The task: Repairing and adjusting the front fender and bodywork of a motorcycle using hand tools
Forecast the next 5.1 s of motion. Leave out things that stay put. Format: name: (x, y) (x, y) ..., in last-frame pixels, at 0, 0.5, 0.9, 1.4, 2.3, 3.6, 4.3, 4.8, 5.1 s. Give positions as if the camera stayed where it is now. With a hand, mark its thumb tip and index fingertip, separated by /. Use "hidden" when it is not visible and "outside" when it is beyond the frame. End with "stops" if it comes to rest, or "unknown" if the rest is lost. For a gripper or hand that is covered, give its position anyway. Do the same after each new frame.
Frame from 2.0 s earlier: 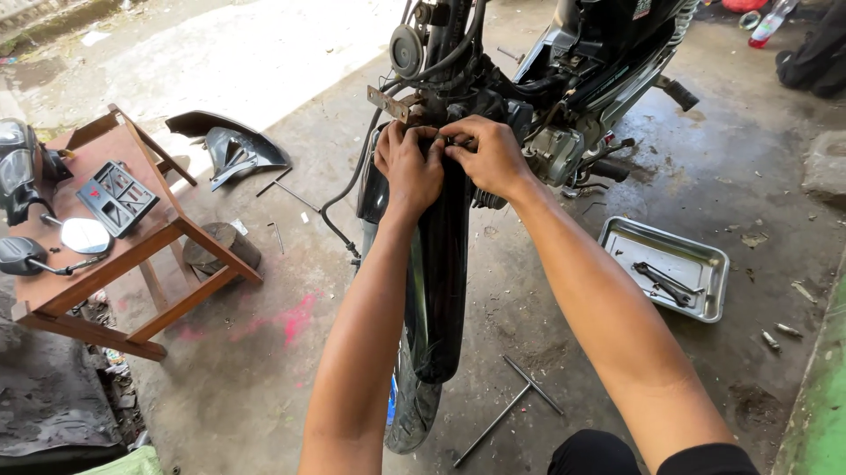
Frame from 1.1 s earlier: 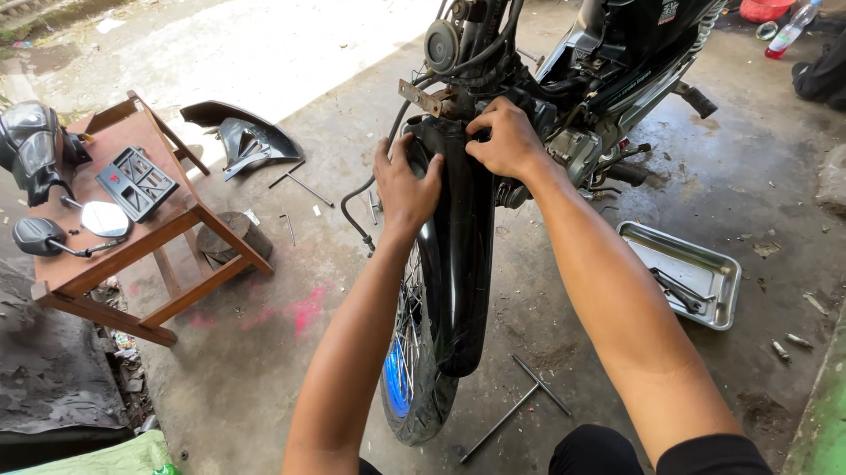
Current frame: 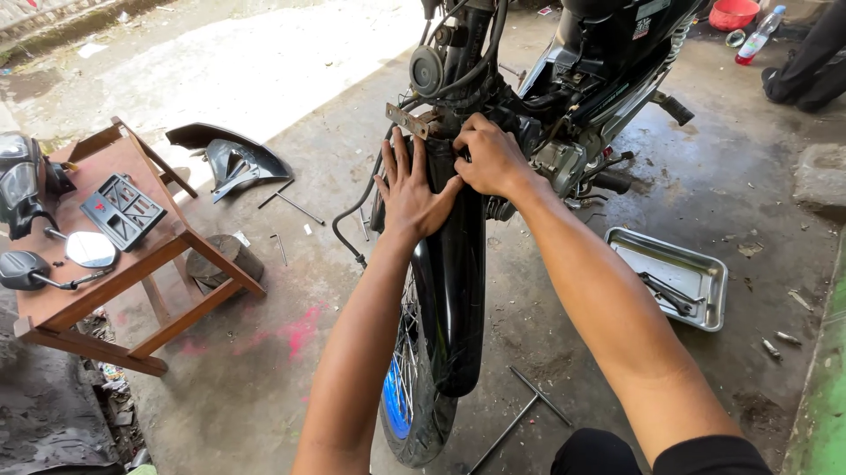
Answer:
left hand: (461, 177)/(418, 134) (449, 159)/(407, 133) (446, 155)/(408, 134) (445, 151)/(410, 133) (445, 149)/(411, 133) (453, 174)/(427, 140) unknown

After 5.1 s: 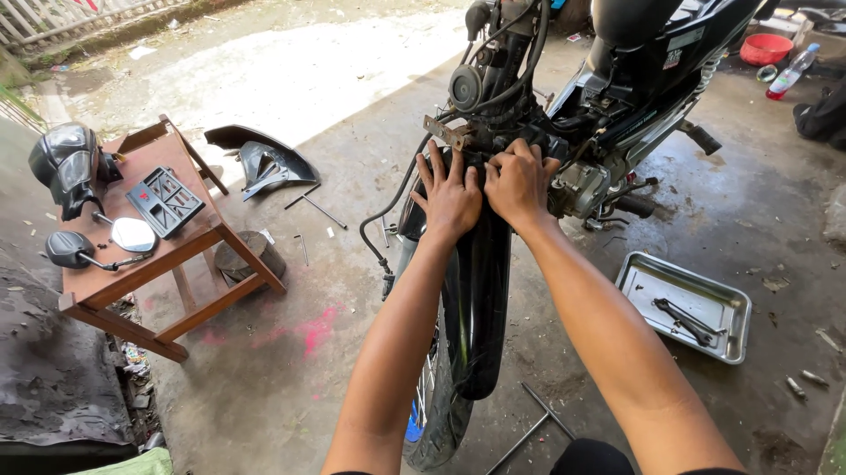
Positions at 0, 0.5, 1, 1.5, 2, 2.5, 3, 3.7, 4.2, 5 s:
glossy black motorcycle front fender: (478, 277) (479, 279) (476, 281) (463, 250) (466, 187) stops
left hand: (473, 169)/(458, 148) (470, 170)/(459, 147) (463, 166)/(452, 143) (438, 145)/(413, 134) (283, 209)/(258, 192) (229, 186)/(223, 174) (249, 125)/(245, 122) (298, 154)/(290, 147) (335, 209)/(326, 197) (336, 218)/(333, 203)
right hand: (492, 167)/(493, 170) (489, 165)/(489, 150) (502, 164)/(483, 142) (471, 121)/(471, 100) (317, 203)/(324, 176) (285, 193)/(304, 181) (292, 130)/(310, 130) (329, 154)/(341, 152) (355, 204)/(361, 192) (370, 229)/(369, 220)

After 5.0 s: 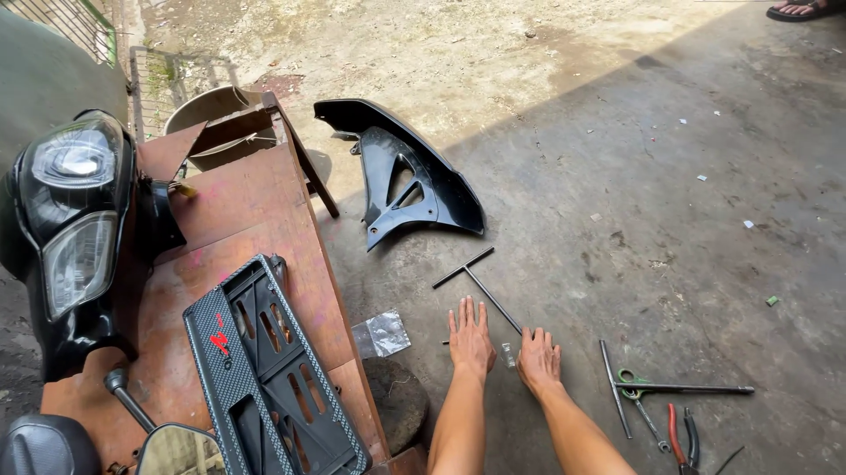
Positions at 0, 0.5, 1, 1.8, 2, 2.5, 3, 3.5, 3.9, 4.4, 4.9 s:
black T-handle socket wrench: (493, 300) (495, 332) (535, 306) (505, 305) (510, 311) outside hidden hidden hidden hidden hidden
left hand: (483, 339)/(480, 305) (512, 340)/(512, 336) (543, 306)/(541, 281) (509, 305)/(492, 286) (521, 321)/(496, 297) (642, 369)/(533, 289) unknown
right hand: (524, 351)/(526, 333) (533, 361)/(542, 359) (595, 316)/(611, 305) (531, 358)/(539, 354) (543, 388)/(551, 383) outside unknown

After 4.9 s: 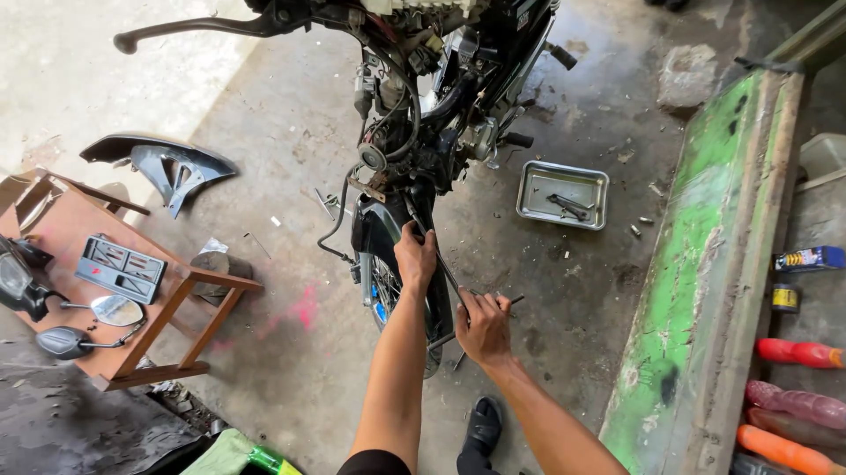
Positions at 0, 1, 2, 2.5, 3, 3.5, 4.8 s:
left hand: (431, 232)/(415, 224) (428, 229)/(427, 235) (438, 229)/(432, 233) (436, 229)/(429, 234) (440, 227)/(429, 233) (427, 214)/(417, 218) (408, 213)/(407, 180)
right hand: (460, 305)/(458, 289) (482, 326)/(510, 297) (477, 314)/(481, 311) (482, 319)/(490, 308) (499, 299)/(481, 321) (477, 311)/(487, 297) (473, 310)/(483, 310)

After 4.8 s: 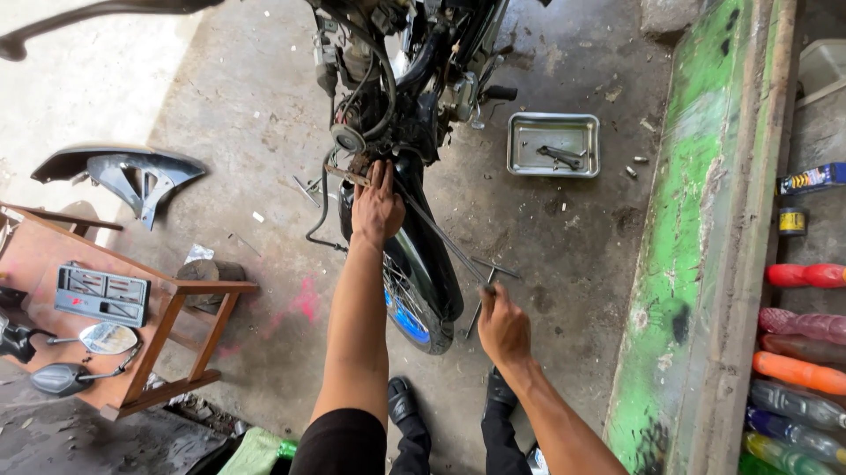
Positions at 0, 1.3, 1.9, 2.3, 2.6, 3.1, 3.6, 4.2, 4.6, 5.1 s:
black T-handle socket wrench: (442, 236) (444, 232) (443, 235) (439, 233) (442, 234) (440, 236) (438, 233) (437, 234) (440, 240) (495, 248)
glossy black motorcycle front fender: (416, 241) (400, 241) (401, 242) (398, 237) (403, 240) (401, 242) (402, 240) (402, 239) (401, 241) (410, 257)
left hand: (395, 199)/(388, 163) (454, 280)/(443, 263) (453, 294)/(445, 264) (449, 326)/(459, 289) (449, 312)/(453, 298) (449, 304)/(451, 298) (449, 307)/(453, 297) (441, 324)/(453, 296) (446, 323)/(455, 295) (435, 220)/(415, 182)
right hand: (480, 292)/(490, 289) (479, 286)/(489, 263) (492, 260)/(470, 270) (503, 249)/(471, 260) (487, 279)/(492, 268) (469, 288)/(479, 259) (474, 271)/(467, 263) (478, 260)/(455, 265) (468, 284)/(462, 277) (512, 301)/(506, 291)

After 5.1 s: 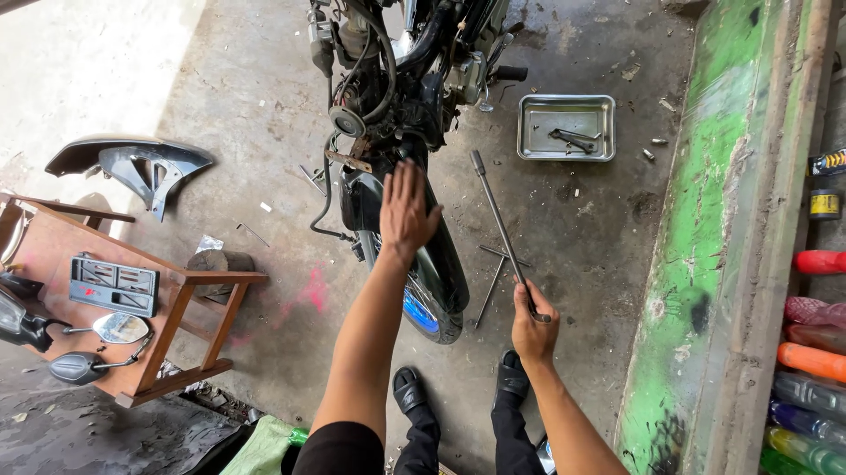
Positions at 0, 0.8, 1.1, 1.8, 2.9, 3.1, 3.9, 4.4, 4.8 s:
black T-handle socket wrench: (504, 235) (517, 235) (529, 236) (532, 253) (509, 240) (505, 245) (448, 332) stops
left hand: (442, 206)/(421, 168) (434, 183)/(396, 145) (432, 186)/(394, 146) (422, 188)/(403, 156) (493, 253)/(476, 240) (493, 253)/(475, 240) (491, 212)/(477, 190) (402, 257)/(377, 233) (297, 377)/(259, 372)
right hand: (520, 289)/(514, 279) (529, 284)/(530, 274) (546, 281)/(543, 266) (559, 281)/(546, 263) (537, 259)/(520, 244) (528, 247)/(515, 234) (489, 180)/(486, 173) (424, 206)/(418, 193) (307, 322)/(284, 299)

